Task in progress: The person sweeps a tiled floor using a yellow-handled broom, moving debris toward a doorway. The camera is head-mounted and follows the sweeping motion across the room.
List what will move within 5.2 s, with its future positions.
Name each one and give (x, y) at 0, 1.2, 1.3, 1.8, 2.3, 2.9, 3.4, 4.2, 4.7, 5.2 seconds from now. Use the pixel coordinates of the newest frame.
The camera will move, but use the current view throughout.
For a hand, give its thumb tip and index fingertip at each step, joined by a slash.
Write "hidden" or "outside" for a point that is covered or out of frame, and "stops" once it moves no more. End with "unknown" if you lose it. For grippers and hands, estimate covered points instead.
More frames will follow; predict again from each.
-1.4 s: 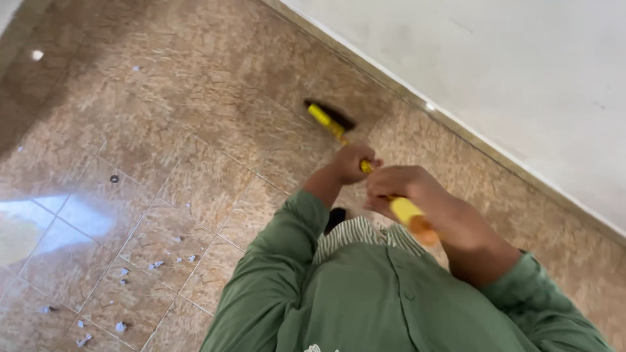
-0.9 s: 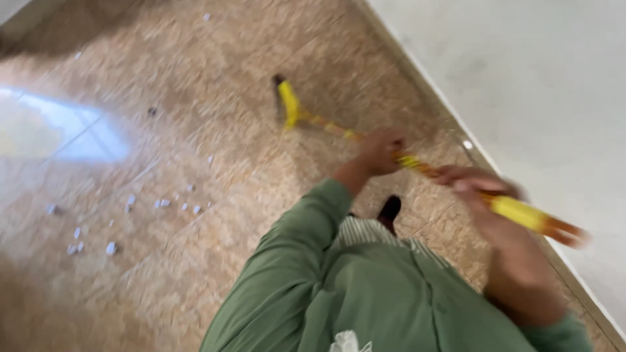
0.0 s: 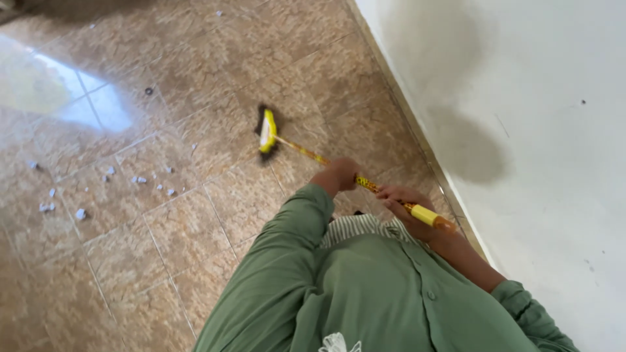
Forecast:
yellow-handled broom: (360, 180) (376, 73) (387, 63) (347, 85) (312, 49) (372, 19) outside (289, 34) (256, 77) (195, 82)
left hand: (352, 186)/(349, 183) (384, 90)/(395, 86) (413, 75)/(399, 78) (364, 110)/(362, 104) (324, 71)/(320, 67) (388, 56)/(387, 46) (359, 21)/(347, 17) (304, 57)/(297, 56) (277, 81)/(276, 92) (204, 79)/(220, 92)
right hand: (383, 198)/(386, 202) (410, 74)/(412, 82) (403, 66)/(410, 77) (329, 78)/(335, 84) (329, 23)/(331, 27) outside outside outside (226, 15)/(233, 2) (172, 31)/(189, 53)

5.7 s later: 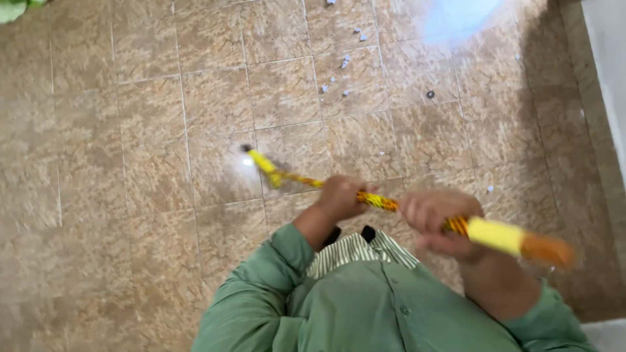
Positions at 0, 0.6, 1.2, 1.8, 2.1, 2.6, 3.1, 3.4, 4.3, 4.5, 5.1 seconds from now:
yellow-handled broom: (362, 197) (422, 168) (320, 169) (334, 132) (293, 128) (293, 125) (253, 105) (230, 111) (288, 56) (298, 69) outside
left hand: (367, 204)/(365, 194) (429, 169)/(432, 166) (328, 180)/(321, 173) (364, 140)/(364, 142) (321, 150)/(315, 151) (319, 140)/(319, 136) (292, 113)/(286, 122) (255, 134)/(252, 129) (302, 94)/(300, 90) (306, 99)/(306, 99) (349, 31)/(341, 46)
right hand: (410, 247)/(434, 244) (432, 191)/(455, 204) (356, 186)/(376, 193) (293, 157)/(314, 158) (273, 136)/(305, 138) (264, 131)/(282, 136) (211, 136)/(241, 133) (211, 97)/(232, 104) (299, 26)/(326, 27) (300, 40)/(313, 50) outside

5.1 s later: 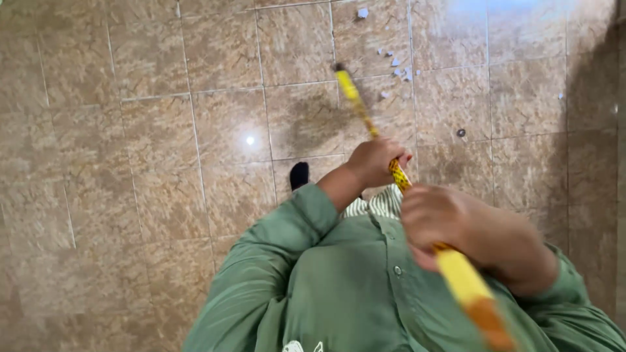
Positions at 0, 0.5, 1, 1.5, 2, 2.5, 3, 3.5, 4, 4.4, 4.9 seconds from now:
yellow-handled broom: (395, 168) (312, 130) (334, 109) (284, 111) (311, 89) (254, 91) (344, 39) (335, 35) outside outside outside
large crumpled paper scrap: (362, 14) (362, 14) (362, 14) (362, 14) (362, 14) (362, 14) (362, 14) (362, 14) outside outside outside
small crumpled paper scrap: (402, 73) (402, 73) (367, 21) (424, 67) stops
left hand: (410, 158)/(397, 168) (317, 142)/(322, 140) (368, 122)/(356, 124) (301, 136)/(303, 131) (349, 101)/(343, 105) (273, 122)/(270, 117) (370, 55)/(366, 60) (342, 75)/(341, 70) (385, 17)/(379, 21) (292, 28)/(299, 27) (336, 8)/(332, 19)
right hand: (398, 247)/(435, 258) (307, 142)/(328, 152) (285, 156)/(295, 161) (257, 107)/(279, 123) (258, 125)/(266, 126) (249, 67)/(274, 76) (320, 59)/(329, 54) outside/(396, 11) (305, 1)/outside outside outside

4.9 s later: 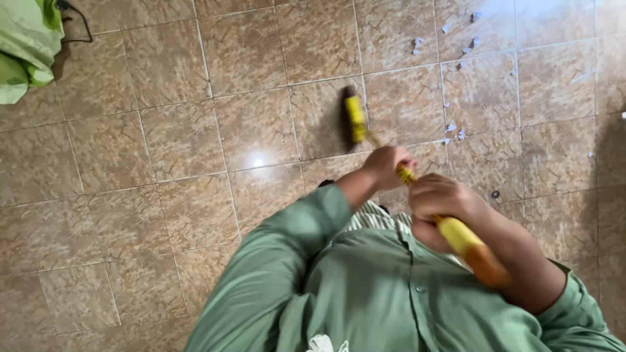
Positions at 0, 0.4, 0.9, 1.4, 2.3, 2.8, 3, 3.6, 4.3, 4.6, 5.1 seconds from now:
yellow-handled broom: (403, 171) (411, 175) (313, 179) (373, 167) (414, 151) (399, 152) (331, 144) (431, 128) (410, 172) (469, 153) (438, 145)
left hand: (415, 167)/(409, 172) (422, 173)/(417, 172) (320, 185)/(314, 184) (398, 157)/(388, 164) (421, 148)/(422, 152) (401, 161)/(394, 154) (328, 150)/(326, 150) (445, 128)/(438, 128) (403, 182)/(405, 178) (474, 149)/(464, 154) (417, 157)/(417, 151)
right hand: (390, 228)/(410, 230) (415, 262)/(440, 279) (333, 202)/(351, 209) (360, 232)/(358, 232) (445, 190)/(467, 202) (472, 210)/(515, 212) (382, 169)/(395, 175) (416, 191)/(434, 183) (480, 192)/(481, 194) (504, 211)/(518, 206) (558, 189)/(563, 189)

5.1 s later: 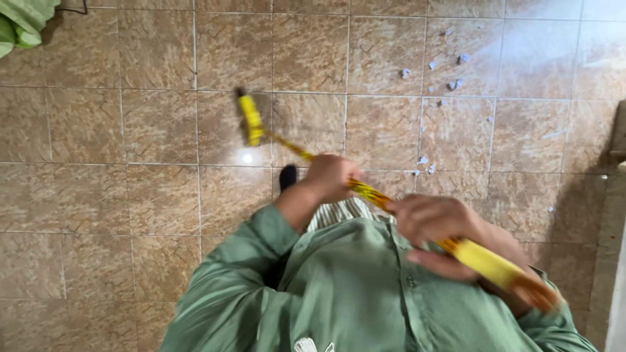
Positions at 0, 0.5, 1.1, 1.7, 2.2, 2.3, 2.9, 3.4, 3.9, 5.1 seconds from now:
yellow-handled broom: (355, 186) (355, 127) (276, 100) (318, 98) (293, 106) (260, 110) (278, 89) (293, 47) (271, 40) outside
left hand: (353, 189)/(354, 184) (369, 134)/(371, 132) (310, 127)/(321, 123) (341, 119)/(345, 114) (326, 140)/(321, 126) (294, 145)/(291, 132) (316, 111)/(316, 111) (328, 85)/(327, 78) (283, 60)/(284, 58) (271, 42)/(277, 40)
right hand: (405, 257)/(417, 256) (338, 151)/(364, 166) (248, 135)/(287, 120) (288, 108)/(307, 122) (246, 153)/(284, 147) (227, 134)/(265, 131) (208, 89)/(242, 103) (249, 52)/(289, 61) (275, 36)/(279, 39) outside

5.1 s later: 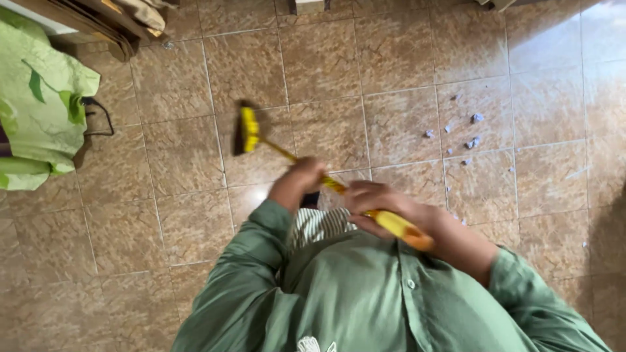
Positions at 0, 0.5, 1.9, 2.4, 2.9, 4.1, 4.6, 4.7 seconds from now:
yellow-handled broom: (328, 181) (405, 176) (377, 151) (346, 117) (472, 120) (388, 46) (274, 22) (310, 21)
left hand: (322, 185)/(325, 179) (423, 182)/(415, 181) (378, 165)/(378, 162) (338, 131)/(343, 127) (474, 134)/(462, 140) (380, 98)/(378, 89) (274, 60)/(279, 53) (308, 63)/(312, 57)
right hand: (347, 218)/(360, 223) (369, 220)/(383, 215) (377, 213)/(420, 204) (375, 127)/(379, 122) (480, 149)/(495, 148) (424, 14)/(453, 25) (280, 1)/outside outside

